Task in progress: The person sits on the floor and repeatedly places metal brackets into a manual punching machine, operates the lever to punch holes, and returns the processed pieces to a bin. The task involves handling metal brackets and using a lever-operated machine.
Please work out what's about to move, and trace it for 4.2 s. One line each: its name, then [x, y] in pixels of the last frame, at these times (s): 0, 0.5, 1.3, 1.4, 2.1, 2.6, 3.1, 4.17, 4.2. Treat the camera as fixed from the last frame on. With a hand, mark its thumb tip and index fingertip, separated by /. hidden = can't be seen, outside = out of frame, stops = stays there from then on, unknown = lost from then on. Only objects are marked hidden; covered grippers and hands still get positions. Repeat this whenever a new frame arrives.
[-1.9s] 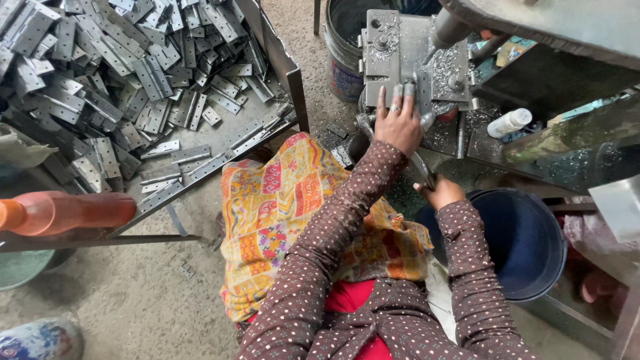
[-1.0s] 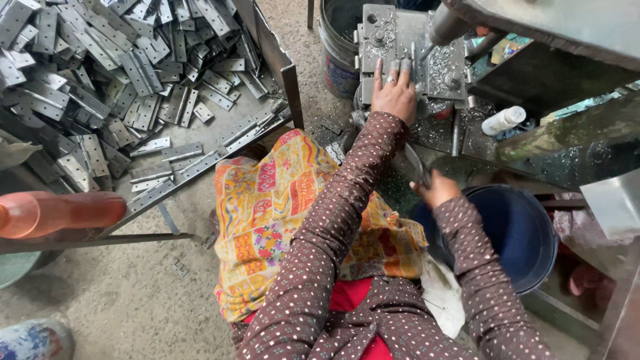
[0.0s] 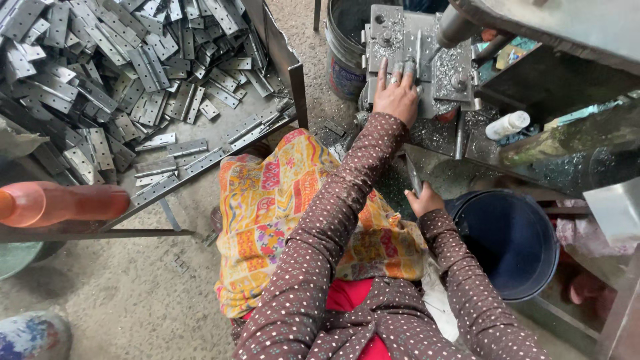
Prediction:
metal machine lever: [411, 170] [411, 171] [428, 155] [431, 154] [425, 154] [416, 163] [419, 165] [411, 170] [410, 171]
steel hinge bracket: [418, 52] [418, 41] [415, 37] stops
steel hinge bracket: hidden hidden hidden hidden [242, 83] [406, 93] [415, 97] [418, 66] [417, 68]
left hand: [419, 93]/[414, 86] [415, 85]/[416, 86] [222, 99]/[192, 86] [222, 101]/[192, 84] [242, 103]/[233, 84] [400, 118]/[406, 89] [414, 128]/[409, 109] [412, 93]/[413, 84] [411, 93]/[413, 84]
right hand: [408, 191]/[420, 189] [408, 189]/[421, 188] [425, 183]/[441, 186] [429, 182]/[442, 187] [423, 180]/[437, 180] [415, 184]/[433, 183] [414, 182]/[434, 181] [409, 188]/[423, 188] [408, 189]/[421, 188]

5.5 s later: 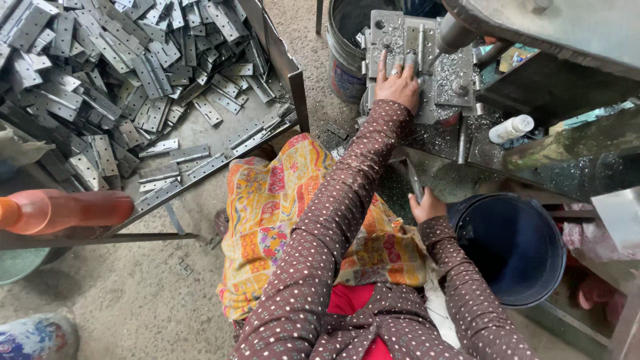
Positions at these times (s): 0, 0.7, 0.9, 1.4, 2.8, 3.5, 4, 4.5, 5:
metal machine lever: [413, 176] [426, 163] [423, 166] [422, 164] [413, 170] [415, 168] [415, 173] [420, 165] [422, 170]
steel hinge bracket: [420, 47] [425, 107] [431, 101] [401, 80] [417, 74] [419, 61] [419, 55] [417, 44] [418, 34]
left hand: [413, 85]/[414, 85] [418, 124]/[421, 110] [434, 109]/[426, 97] [396, 104]/[387, 83] [414, 107]/[410, 94] [414, 101]/[412, 92] [420, 90]/[413, 82] [414, 91]/[415, 87] [405, 102]/[415, 80]
right hand: [410, 193]/[425, 190] [422, 184]/[439, 184] [419, 187]/[434, 187] [419, 188]/[436, 187] [408, 192]/[419, 190] [410, 192]/[423, 189] [414, 191]/[427, 190] [418, 192]/[437, 192] [412, 188]/[424, 188]

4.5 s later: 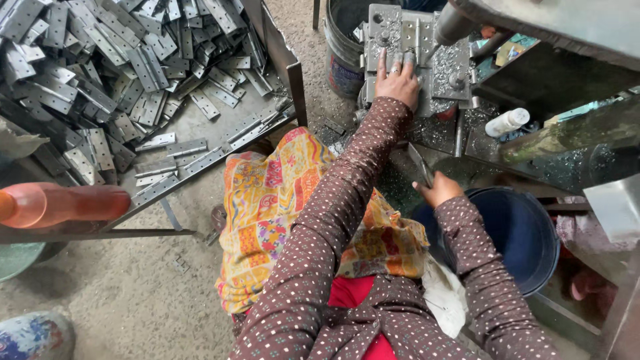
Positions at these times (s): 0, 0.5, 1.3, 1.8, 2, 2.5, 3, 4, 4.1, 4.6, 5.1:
metal machine lever: [418, 163] [420, 168] [437, 152] [442, 153] [434, 149] [425, 155] [424, 158] [422, 160] [421, 157] [421, 156] [413, 164]
steel hinge bracket: hidden hidden hidden [178, 78] [191, 74] [379, 51] [414, 92] [418, 66] [417, 60] stops
left hand: [413, 88]/[414, 85] [405, 99]/[414, 77] [196, 90]/[165, 73] [184, 88]/[178, 77] [190, 92]/[186, 79] [372, 97]/[382, 76] [424, 133]/[410, 102] [413, 93]/[411, 83] [409, 90]/[411, 80] [411, 88]/[411, 80] [411, 94]/[412, 85]
right hand: [416, 190]/[435, 190] [411, 186]/[422, 186] [437, 179]/[456, 188] [437, 179]/[458, 181] [432, 173]/[449, 170] [422, 176]/[441, 175] [419, 176]/[440, 175] [421, 182]/[441, 179] [423, 184]/[433, 182] [419, 180]/[438, 178] [410, 185]/[421, 186]

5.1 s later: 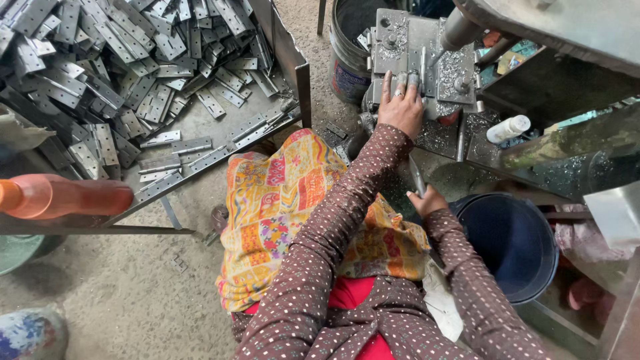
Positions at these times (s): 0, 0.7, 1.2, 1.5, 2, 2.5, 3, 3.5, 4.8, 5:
steel hinge bracket: [422, 70] [421, 64] [426, 49] [422, 75] [434, 128] [403, 84] [419, 92] [424, 86] [424, 70] [422, 65]
left hand: [416, 105]/[417, 97] [419, 92]/[414, 89] [415, 92]/[412, 88] [413, 117]/[414, 109] [426, 115]/[422, 101] [421, 99]/[419, 92] [427, 128]/[412, 107] [420, 111]/[416, 99] [422, 99]/[423, 93] [418, 98]/[414, 102]
right hand: [412, 194]/[422, 196] [412, 194]/[427, 196] [409, 195]/[421, 197] [421, 191]/[437, 192] [420, 188]/[436, 190] [420, 189]/[435, 187] [419, 190]/[435, 194] [419, 192]/[436, 190] [411, 192]/[426, 190] [421, 194]/[439, 192]

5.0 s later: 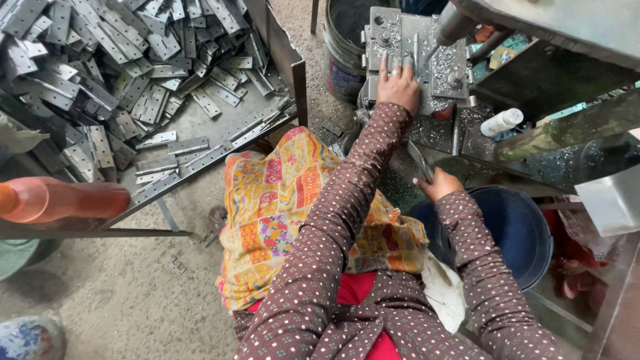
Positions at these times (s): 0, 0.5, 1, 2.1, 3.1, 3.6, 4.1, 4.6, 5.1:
metal machine lever: [419, 161] [412, 166] [412, 166] [428, 158] [414, 157] [415, 164] [405, 170] [409, 162] [411, 164]
steel hinge bracket: [415, 56] [416, 51] [419, 35] [409, 30] stops
steel hinge bracket: hidden hidden hidden hidden [386, 86] [408, 87] [408, 71] [408, 64] [409, 61]
left hand: [412, 89]/[408, 94] [413, 88]/[409, 89] [417, 80]/[413, 83] [213, 79]/[194, 66] [379, 94]/[372, 73] [407, 110]/[407, 84] [403, 94]/[401, 74] [404, 88]/[402, 75] [401, 88]/[401, 83]
right hand: [417, 186]/[434, 184] [408, 188]/[424, 185] [407, 186]/[418, 185] [426, 186]/[436, 192] [411, 180]/[430, 177] [408, 183]/[430, 175] [403, 184]/[417, 180] [409, 186]/[425, 184] [410, 184]/[425, 180]

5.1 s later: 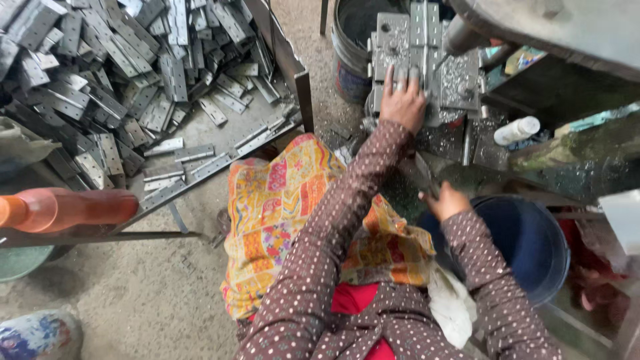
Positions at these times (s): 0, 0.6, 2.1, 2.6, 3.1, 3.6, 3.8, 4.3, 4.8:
steel hinge bracket: [425, 69] [425, 67] [410, 84] [426, 99] [426, 81] [427, 86] [420, 88] [422, 79] [425, 74]
left hand: [417, 97]/[416, 92] [416, 98]/[420, 91] [427, 105]/[431, 91] [425, 126]/[422, 101] [425, 107]/[419, 86] [422, 109]/[418, 92] [418, 108]/[417, 85] [417, 111]/[414, 100] [418, 102]/[420, 90]
right hand: [424, 194]/[440, 190] [417, 199]/[435, 195] [424, 192]/[442, 192] [423, 192]/[440, 190] [420, 193]/[433, 191] [416, 193]/[429, 190] [415, 195]/[428, 195] [411, 195]/[423, 194] [418, 195]/[432, 196]

